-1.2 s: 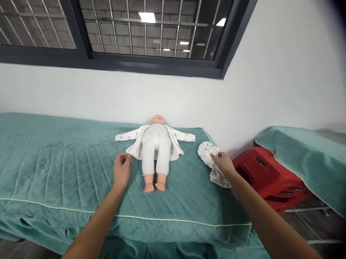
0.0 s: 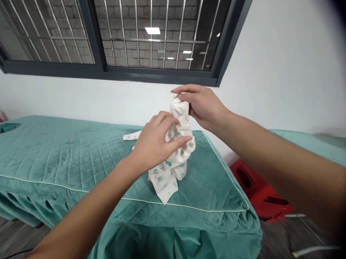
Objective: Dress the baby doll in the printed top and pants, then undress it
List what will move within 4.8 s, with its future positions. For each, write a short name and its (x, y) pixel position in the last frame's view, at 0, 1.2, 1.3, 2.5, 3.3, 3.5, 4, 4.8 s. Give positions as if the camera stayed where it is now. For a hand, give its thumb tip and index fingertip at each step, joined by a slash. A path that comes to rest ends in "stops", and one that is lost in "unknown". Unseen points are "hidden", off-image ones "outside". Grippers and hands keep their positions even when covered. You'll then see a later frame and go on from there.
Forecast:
printed white baby pants: (176, 155) (173, 153) (173, 146) (162, 158) (160, 162) (157, 163) (159, 167) (156, 166)
left hand: (187, 137)/(181, 127) (174, 140)/(172, 141) (167, 129)/(165, 131) unknown
right hand: (176, 98)/(177, 93) (180, 116)/(182, 107) (181, 118)/(184, 113) (170, 126)/(167, 133) (169, 134)/(163, 135) (166, 143)/(161, 144) (161, 144)/(156, 146) (162, 156)/(160, 155)

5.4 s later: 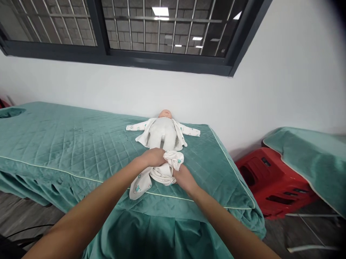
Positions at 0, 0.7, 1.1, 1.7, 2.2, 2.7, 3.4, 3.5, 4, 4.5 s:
printed white baby pants: (165, 170) (163, 165) (163, 161) (163, 150) (156, 150) (159, 152) (157, 154) (157, 154) (154, 156) (157, 153)
left hand: (169, 163)/(168, 162) (170, 157)/(171, 157) (165, 158)/(172, 150) (165, 143)/(167, 138) (153, 143)/(154, 139) (154, 148)/(159, 144) (152, 143)/(155, 144) (153, 149)/(157, 147) (152, 140)/(155, 142) (154, 148)/(156, 148)
right hand: (168, 167)/(166, 161) (174, 163)/(173, 155) (176, 160)/(175, 153) (179, 147)/(178, 144) (164, 140)/(162, 137) (160, 135)/(162, 138) (157, 138)/(155, 138) (158, 138)/(156, 138) (155, 147)/(151, 145) (155, 139)/(153, 139)

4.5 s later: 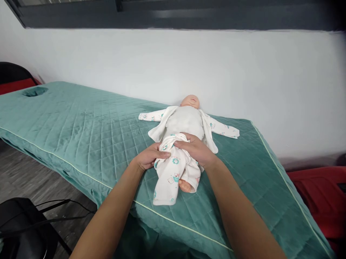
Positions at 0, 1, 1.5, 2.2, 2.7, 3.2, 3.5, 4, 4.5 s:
printed white baby pants: (175, 163) (175, 166) (181, 186) (176, 183) (176, 179) (174, 167) (176, 161) (177, 158) (182, 159)
left hand: (171, 156)/(173, 153) (168, 149)/(173, 150) (171, 181)/(176, 181) (163, 180)/(160, 183) (165, 184)/(167, 176) (159, 151)/(162, 149) (160, 144)/(164, 141) (164, 140)/(165, 138) (164, 144)/(166, 140)
right hand: (174, 142)/(171, 140) (171, 150)/(167, 146) (170, 167)/(173, 160) (167, 168)/(176, 164) (170, 161)/(171, 159) (176, 163)/(170, 153) (177, 152)/(174, 147) (178, 144)/(176, 142) (192, 131)/(191, 136)

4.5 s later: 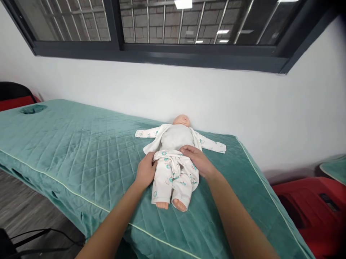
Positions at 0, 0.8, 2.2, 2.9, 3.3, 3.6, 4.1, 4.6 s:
left hand: (157, 160)/(159, 156) (177, 159)/(173, 158) (160, 153)/(161, 154) (162, 147)/(160, 147) (161, 147)/(160, 146) (163, 150)/(164, 151) (160, 152)/(166, 151) (158, 153)/(165, 151)
right hand: (182, 147)/(181, 152) (178, 156)/(183, 154) (192, 161)/(193, 158) (193, 159)/(195, 158) (192, 155)/(194, 154) (190, 157)/(191, 154) (193, 159)/(193, 152) (191, 160)/(192, 157)

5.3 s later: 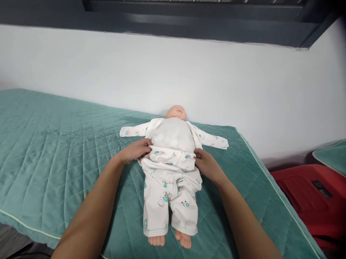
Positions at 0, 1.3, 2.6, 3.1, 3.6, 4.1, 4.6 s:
printed white baby pants: (171, 183) (173, 179) (172, 173) (171, 174) (170, 173) (172, 174) (173, 175)
left hand: (152, 151)/(151, 150) (155, 147)/(156, 146) (161, 131)/(158, 132) (156, 141)/(155, 141) (155, 142)/(155, 142) (153, 141)/(153, 142) (159, 143)/(162, 143)
right hand: (191, 160)/(188, 157) (193, 153)/(192, 151) (189, 134)/(192, 137) (192, 145)/(194, 144) (193, 152)/(193, 151) (195, 148)/(199, 149) (191, 146)/(187, 145)

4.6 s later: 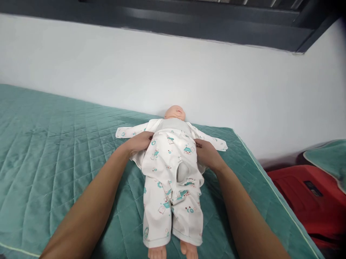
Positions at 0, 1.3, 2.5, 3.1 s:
left hand: (157, 145)/(161, 144) (159, 144)/(162, 143) (164, 142)/(165, 138) (168, 144)/(169, 138)
right hand: (190, 148)/(187, 147) (191, 150)/(188, 149) (191, 146)/(187, 138) (188, 150)/(184, 139)

